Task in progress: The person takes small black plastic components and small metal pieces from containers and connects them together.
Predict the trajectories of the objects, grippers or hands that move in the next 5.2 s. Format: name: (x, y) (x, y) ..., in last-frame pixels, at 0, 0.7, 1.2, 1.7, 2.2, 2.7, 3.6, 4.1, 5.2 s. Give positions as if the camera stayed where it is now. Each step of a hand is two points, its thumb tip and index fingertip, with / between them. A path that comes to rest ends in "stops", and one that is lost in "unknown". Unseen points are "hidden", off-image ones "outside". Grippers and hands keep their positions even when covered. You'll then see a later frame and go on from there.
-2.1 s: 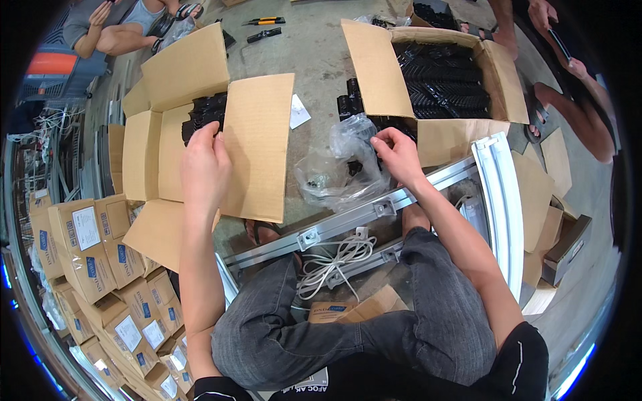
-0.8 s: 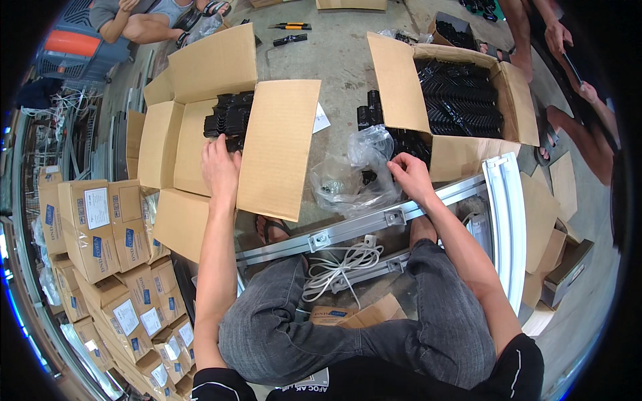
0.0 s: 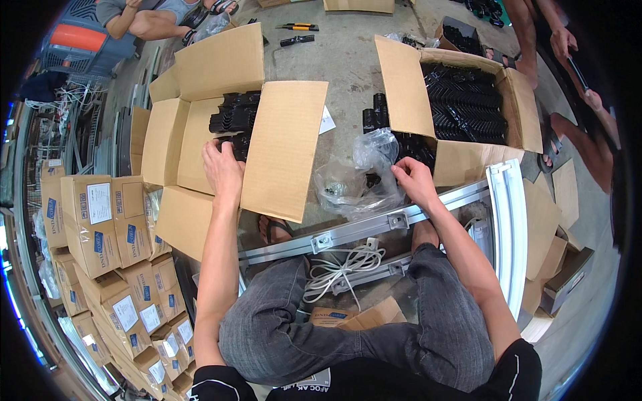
black two-piece pipe joint clamp: (237, 146) (237, 155) (235, 161) (238, 164) (238, 164) (240, 161) (241, 160) (239, 160) (233, 137)
left hand: (235, 160)/(225, 139) (249, 172)/(227, 147) (253, 172)/(232, 151) (248, 170)/(233, 163) (244, 180)/(228, 177) (245, 172)/(233, 173) (248, 174)/(232, 176) (246, 172)/(231, 171) (226, 145)/(238, 145)
right hand: (394, 169)/(397, 171) (370, 173)/(371, 171) (376, 182)/(373, 181) (377, 184)/(374, 183) (373, 183)/(374, 176) (371, 175)/(377, 173) (376, 154)/(379, 162) (385, 151)/(386, 157) (376, 144)/(382, 163)

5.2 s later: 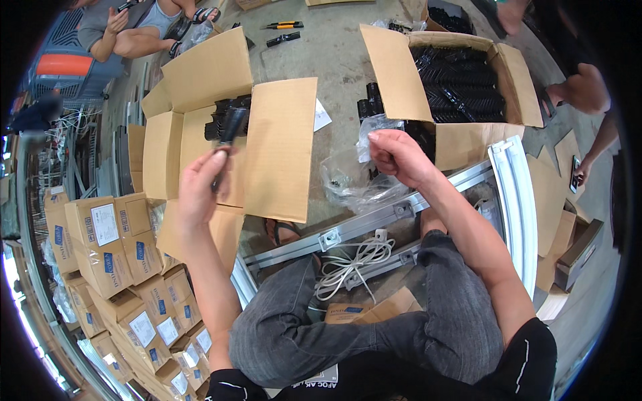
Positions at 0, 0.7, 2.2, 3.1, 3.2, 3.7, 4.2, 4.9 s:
black two-piece pipe joint clamp: (227, 145) (347, 172) (351, 177) (309, 158) stops
left hand: (221, 154)/(233, 153) (336, 176)/(348, 177) (347, 207)/(345, 194) (314, 184)/(328, 167) (317, 184)/(329, 166) stops
right hand: (371, 135)/(379, 154) (358, 149)/(351, 161) (352, 154)/(357, 167) (364, 158)/(360, 157) (366, 160)/(363, 157) (369, 165)/(364, 159) (366, 170)/(362, 166) (360, 169)/(357, 169)

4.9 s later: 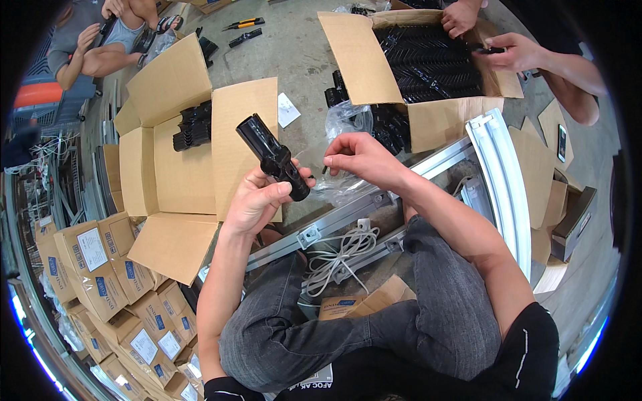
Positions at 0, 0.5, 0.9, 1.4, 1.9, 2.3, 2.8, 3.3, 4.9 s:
black two-piece pipe joint clamp: (274, 157) (278, 160) (284, 167) (288, 163) (319, 163) (319, 165) (319, 169) (306, 155) (260, 160)
small black bolt: (325, 169) (311, 172) (308, 174) (305, 170) hidden hidden hidden hidden hidden
left hand: (285, 187)/(295, 162) (297, 192)/(296, 162) (302, 197)/(300, 168) (302, 192)/(301, 163) (306, 182)/(298, 160) (313, 197)/(315, 181) (295, 190)/(308, 182) (282, 173)/(299, 168) (244, 181)/(257, 179)
right hand: (330, 162)/(327, 162) (316, 180)/(311, 170) (316, 181)/(314, 172) (311, 181)/(311, 174) (311, 170)/(317, 163) (319, 169)/(318, 160) (317, 172)/(309, 157) (300, 151)/(295, 148) (327, 179)/(327, 178)

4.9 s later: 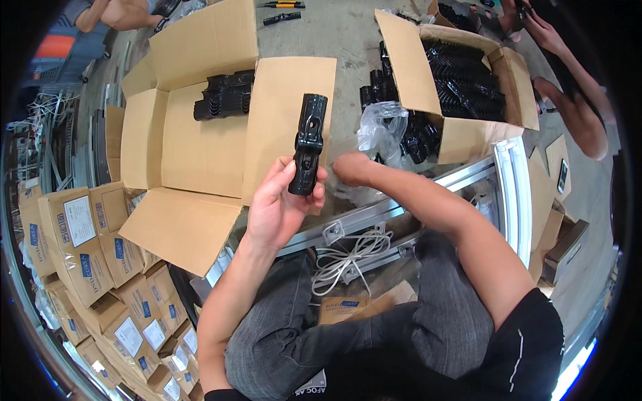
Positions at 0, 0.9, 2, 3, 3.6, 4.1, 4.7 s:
black two-piece pipe joint clamp: (308, 144) (377, 127) (365, 130) stops
left hand: (286, 164)/(300, 164) (371, 148)/(372, 144) (360, 154)/(356, 144) stops
right hand: (345, 176)/(344, 175) (388, 152)/(389, 143) (376, 160)/(380, 149) (379, 165)/(380, 153) (376, 162)/(379, 150) (376, 163)/(380, 154) (375, 163)/(381, 158)

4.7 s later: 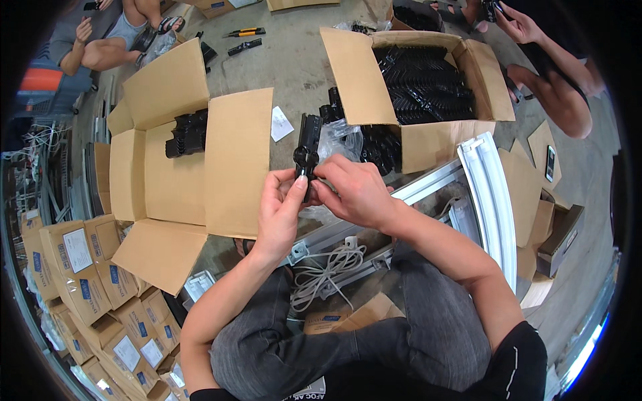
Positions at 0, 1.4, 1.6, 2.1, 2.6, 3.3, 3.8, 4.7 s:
black two-piece pipe joint clamp: (306, 156) (308, 159) (308, 161) (310, 163) (320, 173) (331, 189) (322, 201) (327, 201)
left hand: (298, 180)/(298, 171) (299, 179)/(302, 175) (296, 178)/(301, 175) (297, 181)/(304, 181) (292, 188)/(313, 188) (332, 209)/(333, 190) (323, 208)/(328, 194) (329, 211)/(331, 193)
right hand: (316, 186)/(323, 180) (315, 187)/(327, 182) (314, 189)/(325, 184) (315, 188)/(326, 183) (345, 148)/(330, 145) (331, 172)/(327, 162) (316, 186)/(321, 179) (321, 184)/(329, 179)

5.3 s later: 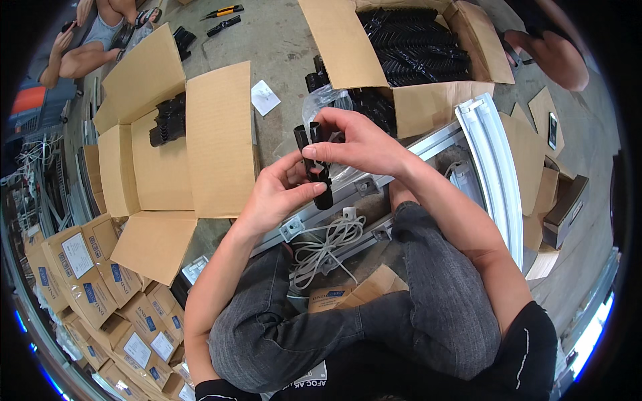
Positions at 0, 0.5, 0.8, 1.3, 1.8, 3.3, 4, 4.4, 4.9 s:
black two-piece pipe joint clamp: (315, 166) (318, 165) (318, 166) (318, 168) (315, 174) (310, 172) (291, 180) (300, 179) (307, 170)
small black bolt: hidden hidden hidden hidden hidden (316, 133) (318, 127) (319, 145) (316, 145)
left hand: (320, 191)/(317, 152) (321, 184)/(314, 148) (321, 187)/(313, 151) (319, 174)/(318, 157) (314, 172)/(315, 160) (305, 171)/(311, 158) (266, 172)/(292, 158) (284, 178)/(301, 161) (299, 171)/(303, 155)
right hand: (309, 152)/(319, 144) (312, 146)/(319, 142) (311, 145)/(322, 145) (311, 149)/(320, 148) (307, 159)/(316, 152) (322, 132)/(309, 130) (329, 126)/(304, 119) (321, 132)/(312, 133) (324, 139)/(322, 133)

